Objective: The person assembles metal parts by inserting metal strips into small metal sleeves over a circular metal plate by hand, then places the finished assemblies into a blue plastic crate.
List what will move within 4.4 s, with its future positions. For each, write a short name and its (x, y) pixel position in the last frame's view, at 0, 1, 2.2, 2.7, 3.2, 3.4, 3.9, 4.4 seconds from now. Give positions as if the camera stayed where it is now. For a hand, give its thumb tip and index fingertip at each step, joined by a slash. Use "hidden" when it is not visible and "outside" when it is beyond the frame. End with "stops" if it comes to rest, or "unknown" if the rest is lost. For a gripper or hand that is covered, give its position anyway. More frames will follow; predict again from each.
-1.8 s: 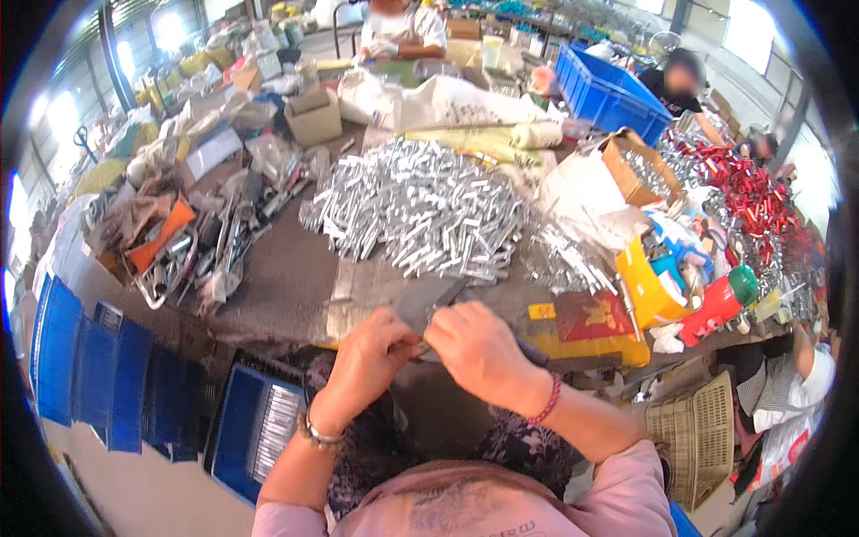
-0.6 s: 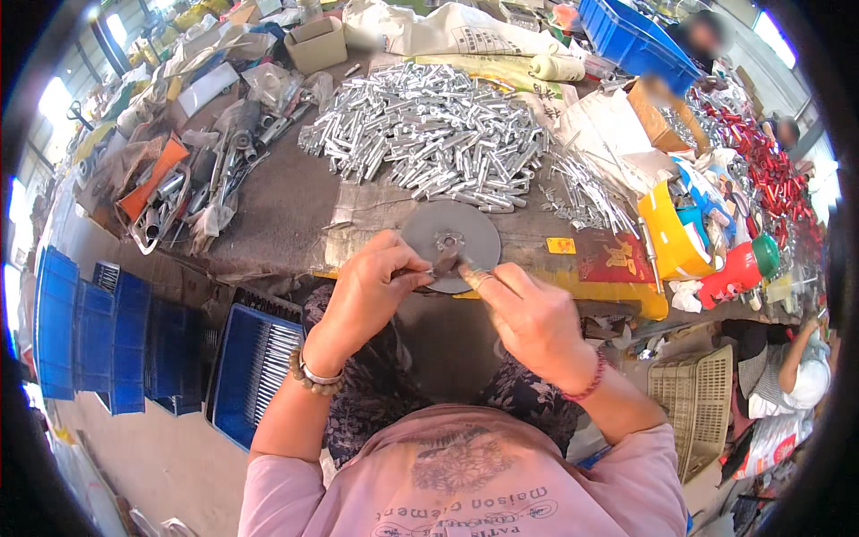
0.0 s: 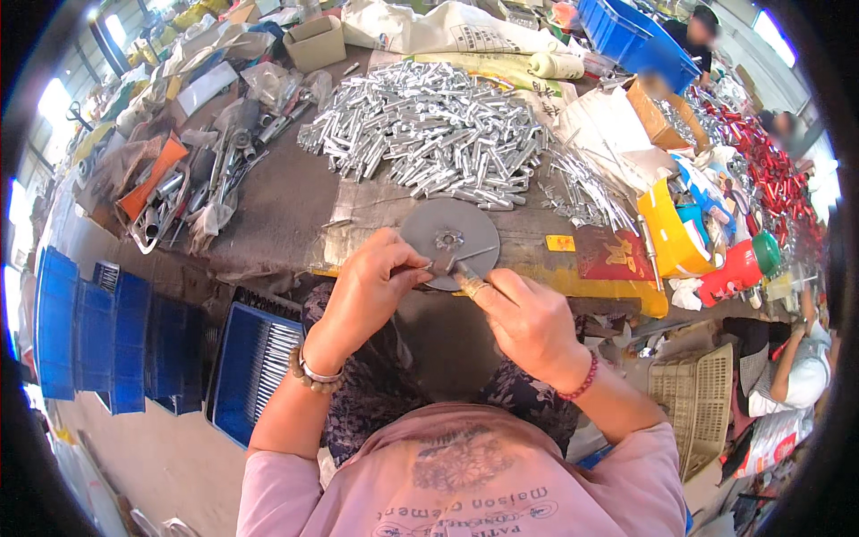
hammer with dark handle: (459, 270) (493, 237) stops
metal sleeve and strip assembly: (446, 264) (437, 287) (236, 385) hidden hidden hidden hidden hidden
left hand: (423, 277)/(417, 268) (417, 283)/(420, 263) (244, 394)/(231, 383) (248, 416)/(250, 415) (243, 410)/(242, 409) (228, 326)/(221, 326) (346, 182)/(346, 163) (361, 244)/(357, 217)
right hand: (490, 305)/(464, 280) (466, 310)/(477, 295) (451, 345)/(445, 327) (452, 350)/(446, 337) (445, 362)/(435, 348) (439, 360)/(431, 346) (456, 368)/(450, 349) (574, 194)/(572, 183)

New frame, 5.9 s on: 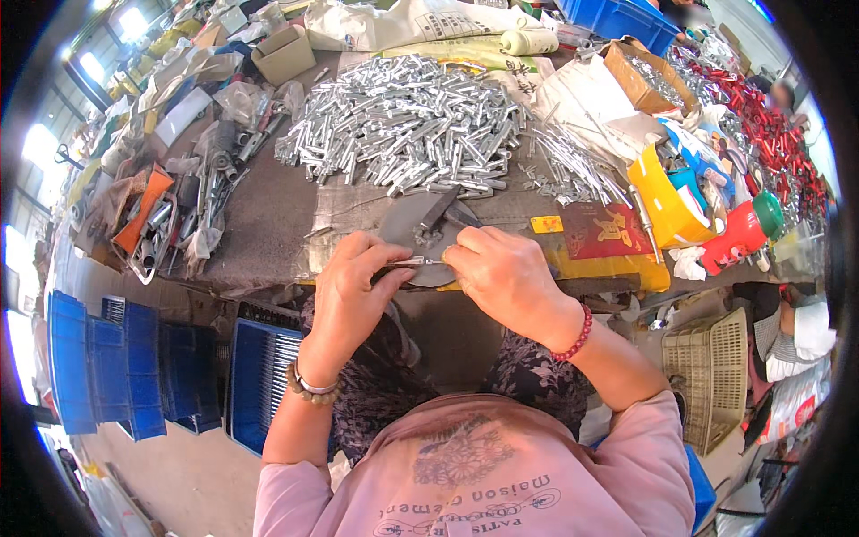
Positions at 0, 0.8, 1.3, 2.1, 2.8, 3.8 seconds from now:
thin metal strip: (435, 262) (452, 261) (457, 260) (448, 264) (434, 259) (456, 259)
right hand: (461, 271)/(464, 269) (499, 224)/(493, 218) (540, 187)/(542, 181) (473, 241)/(469, 228) (442, 252)/(417, 206) (492, 242)/(476, 206)

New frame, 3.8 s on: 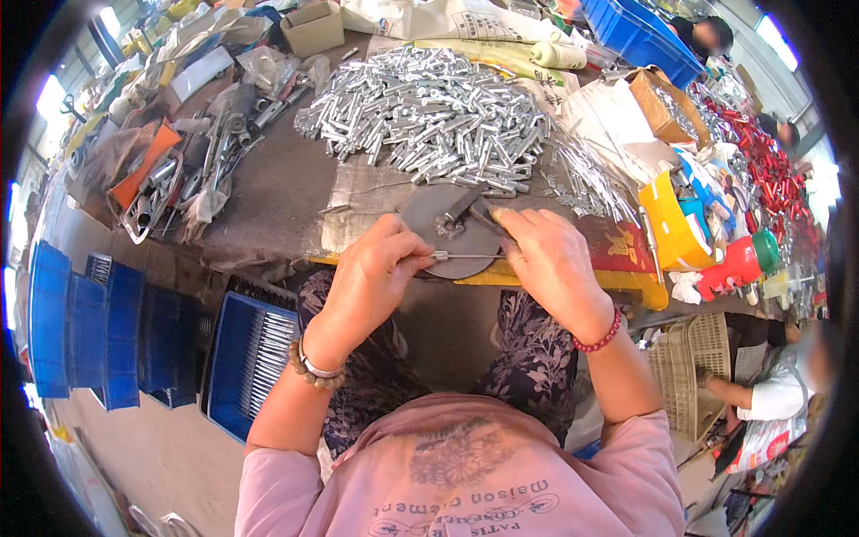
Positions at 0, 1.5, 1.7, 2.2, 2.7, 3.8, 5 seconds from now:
hammer with dark handle: (489, 220) (505, 242) stops
small silver metal sleeve: (438, 255) (427, 256) (422, 261) (264, 326) hidden hidden hidden
thin metal strip: (472, 256) (449, 294) (439, 301) (281, 327) hidden hidden hidden
left hand: (423, 262)/(424, 250) (417, 278)/(413, 241) (422, 281)/(406, 244) (276, 335)/(256, 320) (245, 407)/(247, 406) (237, 242)/(226, 239) (410, 227)/(401, 211)
right hand: (510, 243)/(500, 206) (458, 325)/(464, 304) (448, 336)/(451, 311) (456, 339)/(439, 304) (449, 346)/(436, 322) (440, 352)/(428, 332) (551, 157)/(548, 148)

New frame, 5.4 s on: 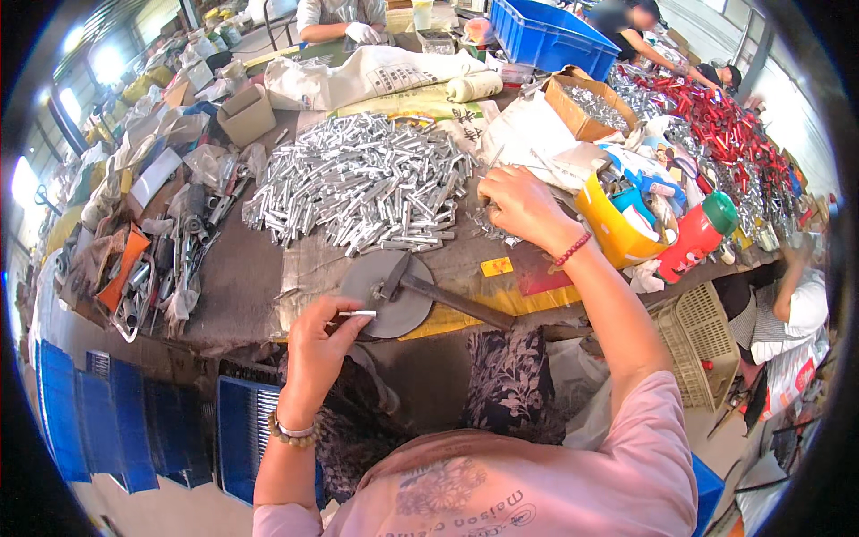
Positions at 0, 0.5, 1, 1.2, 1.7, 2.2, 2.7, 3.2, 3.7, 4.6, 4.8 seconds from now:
small silver metal sleeve: (357, 313) (367, 316) (373, 316) stops
right hand: (497, 206)/(488, 198) (414, 318)/(414, 317) (408, 319)/(409, 317) (406, 320)/(408, 318) (404, 323)/(399, 318) (489, 229)/(486, 225) (494, 231)/(494, 227) (489, 294)/(482, 280) (480, 305)/(472, 296) (471, 286)/(459, 278) (433, 295)/(428, 283)

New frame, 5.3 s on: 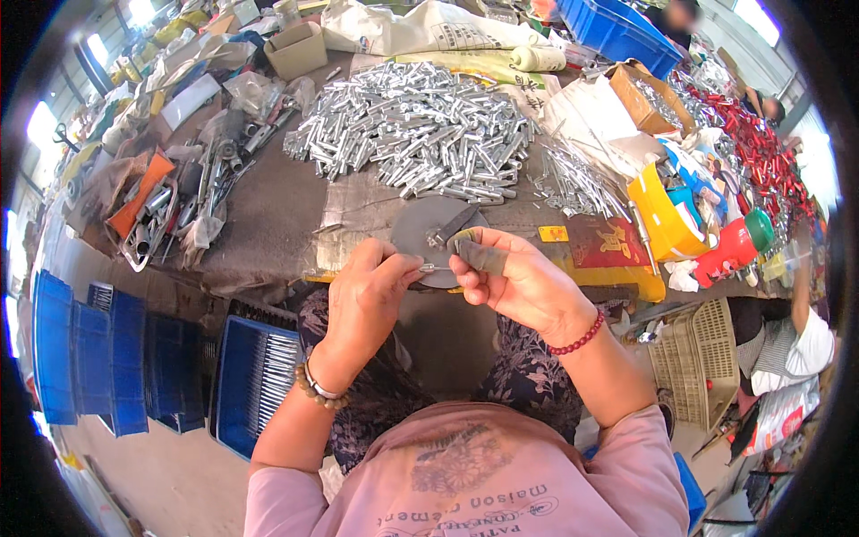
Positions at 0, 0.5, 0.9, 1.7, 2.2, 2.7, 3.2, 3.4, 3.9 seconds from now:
hammer with dark handle: (467, 224) (467, 224) (467, 224) (467, 224) (478, 233) (489, 242) (490, 232) (481, 217) (502, 231)
thin metal strip: (444, 270) (454, 268) (458, 268) (438, 270) (449, 268) (460, 265) (466, 252) (465, 253) (454, 263)
right hand: (473, 244)/(460, 243) (498, 232)/(484, 223) (494, 231)/(487, 223) (443, 264)/(444, 256) (438, 266)/(439, 267) (507, 263)/(501, 236) (507, 250)/(495, 211) (505, 236)/(492, 212) (480, 268)/(487, 264)

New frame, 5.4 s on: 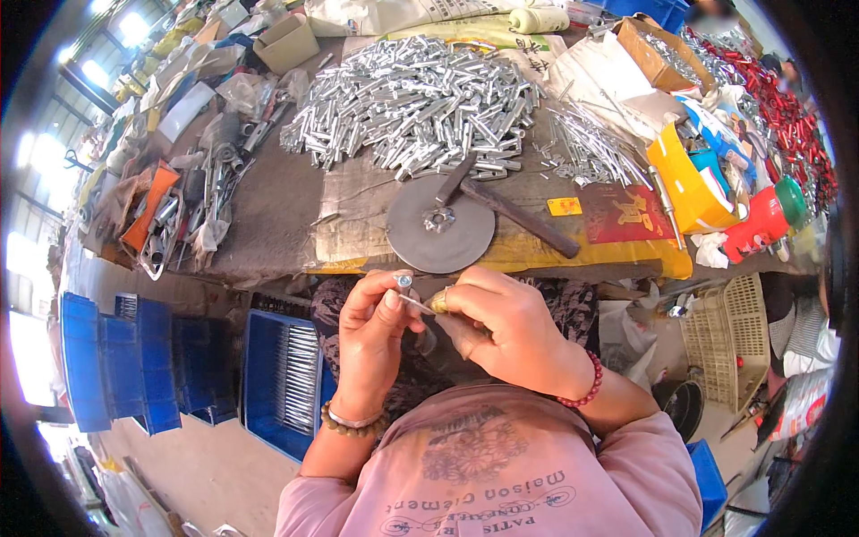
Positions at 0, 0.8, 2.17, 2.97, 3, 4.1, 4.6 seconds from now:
hammer with dark handle: (502, 207) (502, 207) (502, 207) (502, 207) (502, 207) (448, 226) (469, 225)
small silver metal sleeve: (404, 281) (405, 300) (417, 302) (413, 242) stops
thin metal strip: (419, 305) (426, 316) (469, 294) (431, 240) (431, 240) (451, 244) (454, 237)
left hand: (394, 297)/(402, 278) (396, 311)/(402, 294) (410, 311)/(411, 299) (402, 249)/(404, 237) (402, 247)/(403, 236) (410, 253)/(402, 243) (408, 253)/(400, 241)
right hand: (449, 321)/(439, 305) (445, 338)/(430, 315) (463, 306)/(461, 287) (458, 239)/(453, 231) (457, 238)/(452, 231) (489, 264)/(448, 231) (502, 257)/(466, 230)

